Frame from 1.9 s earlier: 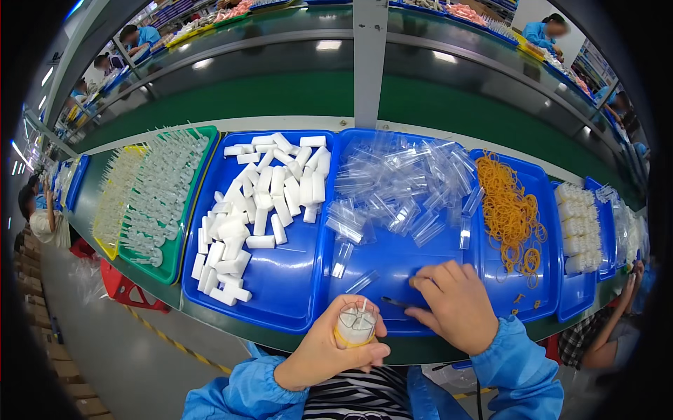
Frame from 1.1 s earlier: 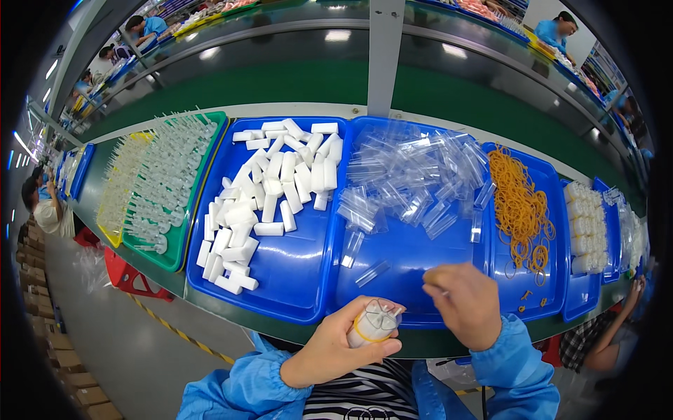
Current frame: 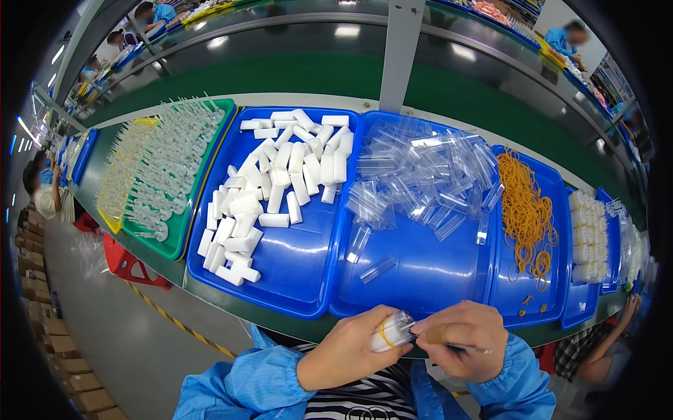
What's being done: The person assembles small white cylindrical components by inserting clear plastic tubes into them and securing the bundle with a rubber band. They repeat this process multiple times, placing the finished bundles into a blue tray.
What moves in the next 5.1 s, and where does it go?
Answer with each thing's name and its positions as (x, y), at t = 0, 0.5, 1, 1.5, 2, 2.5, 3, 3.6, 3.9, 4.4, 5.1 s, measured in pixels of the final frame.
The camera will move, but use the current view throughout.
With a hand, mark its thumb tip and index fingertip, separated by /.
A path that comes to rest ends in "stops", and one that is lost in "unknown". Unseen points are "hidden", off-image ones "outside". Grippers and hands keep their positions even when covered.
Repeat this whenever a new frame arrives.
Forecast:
rubber-banded bundle of white pieces: (391, 332) (395, 334) (392, 331) (398, 322) (387, 320) (392, 312) (399, 321) (412, 318) (416, 325) (411, 328) (423, 309)
metal tweezers: (452, 341) (455, 312) (462, 304) (485, 284) (447, 280) (430, 282) stops
left hand: (409, 348)/(403, 319) (405, 348)/(400, 313) (405, 345)/(398, 311) (412, 352)/(405, 295) (399, 340)/(398, 289) (409, 340)/(391, 281) (425, 340)/(413, 298) (401, 308)/(417, 295) (403, 358)/(396, 280) (402, 362)/(396, 286) (413, 348)/(413, 264)
right hand: (419, 341)/(421, 334) (431, 326)/(434, 312) (448, 311)/(453, 296) (486, 280)/(486, 268) (447, 296)/(450, 277) (423, 335)/(433, 295) (399, 345)/(404, 289) (400, 356)/(420, 276) (411, 358)/(419, 288) (408, 368)/(411, 289) (425, 332)/(436, 283)

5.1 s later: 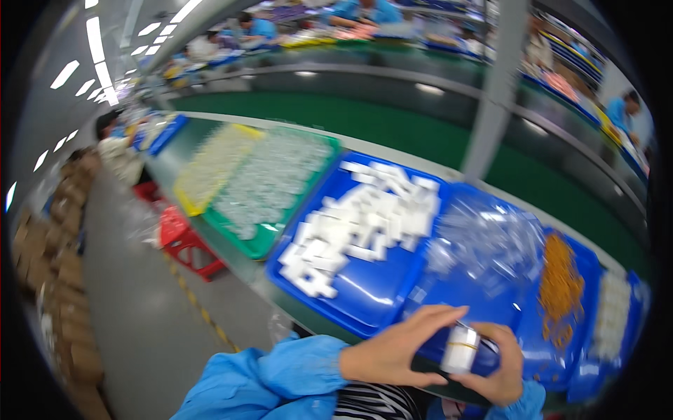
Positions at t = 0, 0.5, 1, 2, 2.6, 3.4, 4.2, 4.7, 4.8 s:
rubber-banded bundle of white pieces: (461, 349) (468, 349) (455, 353) (604, 354) (593, 347) hidden hidden hidden hidden
left hand: (444, 379)/(463, 310) (445, 382)/(467, 312) (444, 373)/(454, 323) (403, 331)/(416, 307) (401, 335)/(414, 317) (404, 341)/(414, 316) (261, 259)/(261, 249) (250, 232)/(244, 229) (247, 236)/(242, 231)
right hand: (455, 371)/(476, 330) (461, 374)/(490, 325) (471, 363)/(480, 336) unknown

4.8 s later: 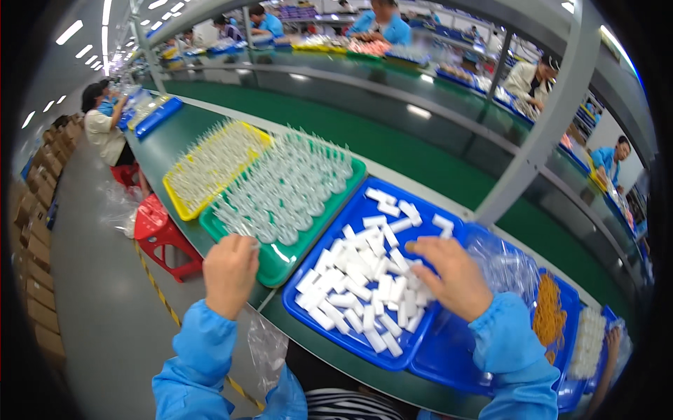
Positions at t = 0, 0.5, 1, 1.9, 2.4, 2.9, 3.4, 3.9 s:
clear plastic pronged holder: (244, 237) (250, 248) (358, 309) (374, 340) (382, 342) (351, 324) (386, 344) (388, 345)
white wedge-shaped piece: hidden hidden hidden (426, 297) (395, 343) (358, 318) (395, 342) (398, 348)
white wedge-shaped piece: hidden hidden hidden hidden hidden hidden (420, 297) (405, 320)
left hand: (255, 252)/(251, 246) (254, 263)/(254, 252) (354, 329)/(356, 317) (362, 357)/(373, 352) (369, 357)/(371, 346) (347, 344)/(346, 334) (367, 369)/(388, 362) (373, 370)/(390, 367)
right hand: (416, 270)/(416, 250) (391, 325)/(390, 318) (398, 320)/(396, 308) (424, 306)/(427, 282) (400, 352)/(405, 319) (393, 326)/(389, 314) (420, 300)/(424, 278) (417, 316)/(408, 303)

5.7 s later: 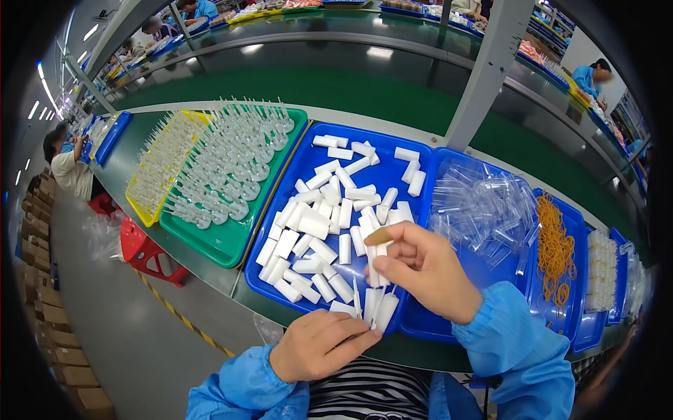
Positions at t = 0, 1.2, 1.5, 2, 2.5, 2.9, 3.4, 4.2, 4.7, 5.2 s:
clear plastic pronged holder: (372, 312) (305, 279) (308, 281) (356, 304) (356, 307) (339, 291) (312, 281) (377, 317) (394, 316) (432, 312)
white wedge-shaped piece: hidden hidden hidden (361, 290) (358, 311) hidden hidden hidden hidden hidden
white wedge-shaped piece: hidden hidden hidden hidden hidden hidden hidden (397, 280) (398, 315) hidden
left hand: (355, 346)/(376, 330) (307, 304)/(297, 292) (313, 309)/(308, 294) (337, 340)/(356, 324) (341, 326)/(335, 321) (323, 314)/(315, 302) (307, 306)/(312, 298) (353, 352)/(378, 335) (369, 339)/(379, 324) (416, 336)/(422, 310)
right hand: (379, 265)/(372, 241) (347, 282)/(347, 258) (351, 287)/(347, 276) (367, 280)/(363, 263) (363, 324)/(365, 292) (349, 289)/(352, 261) (358, 305)/(350, 293) (400, 288)/(398, 266) (404, 326)/(406, 301) (438, 343)/(446, 314)

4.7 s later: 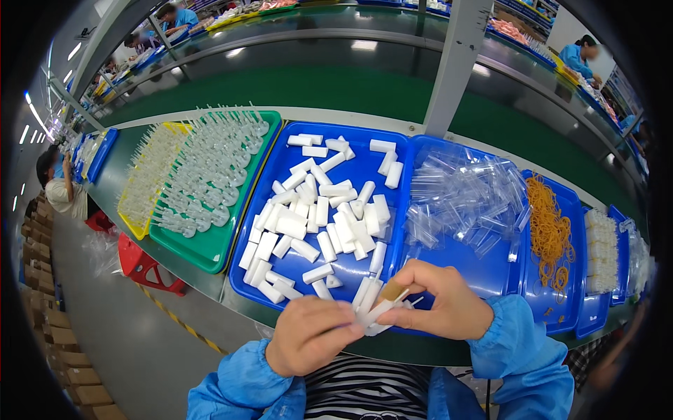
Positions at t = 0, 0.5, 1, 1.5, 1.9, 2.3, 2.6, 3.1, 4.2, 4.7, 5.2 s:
clear plastic pronged holder: (375, 313) (415, 308) (390, 294) (402, 306) (399, 310) (397, 307) (397, 310) (408, 305) (419, 316) (408, 311) (402, 308)
clear plastic tube: hidden hidden hidden (446, 293) (436, 298) (436, 300) (430, 308) (423, 303) hidden hidden hidden
clear plastic tube: hidden hidden hidden hidden hidden hidden hidden hidden hidden (456, 294) (438, 304)
left hand: (353, 337)/(358, 322) (400, 333)/(404, 306) (379, 315)/(380, 288) (394, 322)/(398, 299) (399, 327)/(398, 306) (397, 322)/(396, 301) (395, 326)/(398, 307) (393, 330)/(389, 306) (406, 336)/(416, 309) (403, 330)/(407, 308) (397, 325)/(399, 306)
right hand: (385, 324)/(387, 297) (423, 339)/(429, 309) (430, 301)/(424, 284) (436, 302)/(452, 271) (423, 306)/(443, 277) (424, 309)/(438, 285) (418, 317)/(432, 291) (437, 303)/(450, 279) (491, 275)/(486, 258) (455, 302)/(471, 270) (431, 303)/(451, 288)

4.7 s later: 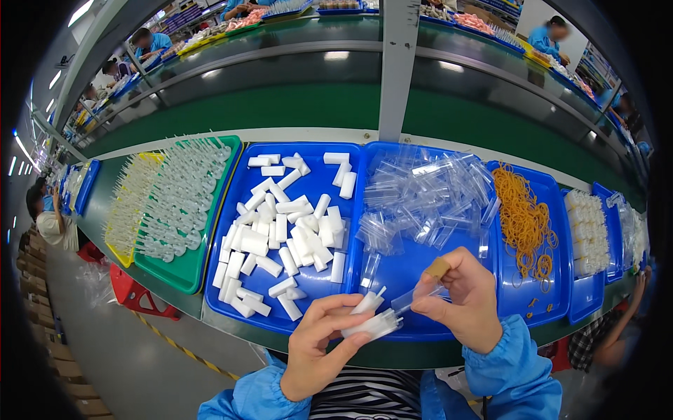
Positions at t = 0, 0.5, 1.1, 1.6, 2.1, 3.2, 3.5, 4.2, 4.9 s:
clear plastic tube: (413, 298) (397, 310) (395, 312) (393, 313) hidden hidden hidden hidden hidden
clear plastic tube: hidden hidden hidden hidden hidden (446, 260) (445, 269) (400, 309) (407, 312)
left hand: (367, 337)/(368, 315) (361, 332)/(361, 313) (367, 330)/(367, 309) (361, 341)/(350, 323) (368, 340)/(368, 312) (365, 338)/(367, 316) (367, 340)/(372, 318) (365, 335)/(366, 314) (364, 335)/(365, 315)
right hand: (413, 307)/(428, 273) (388, 309)/(411, 292) (380, 317)/(404, 294) (380, 322)/(404, 292) (380, 342)/(387, 311) (457, 273)/(450, 257) (448, 278)/(448, 263) (405, 304)/(417, 288) (391, 321)/(411, 301)

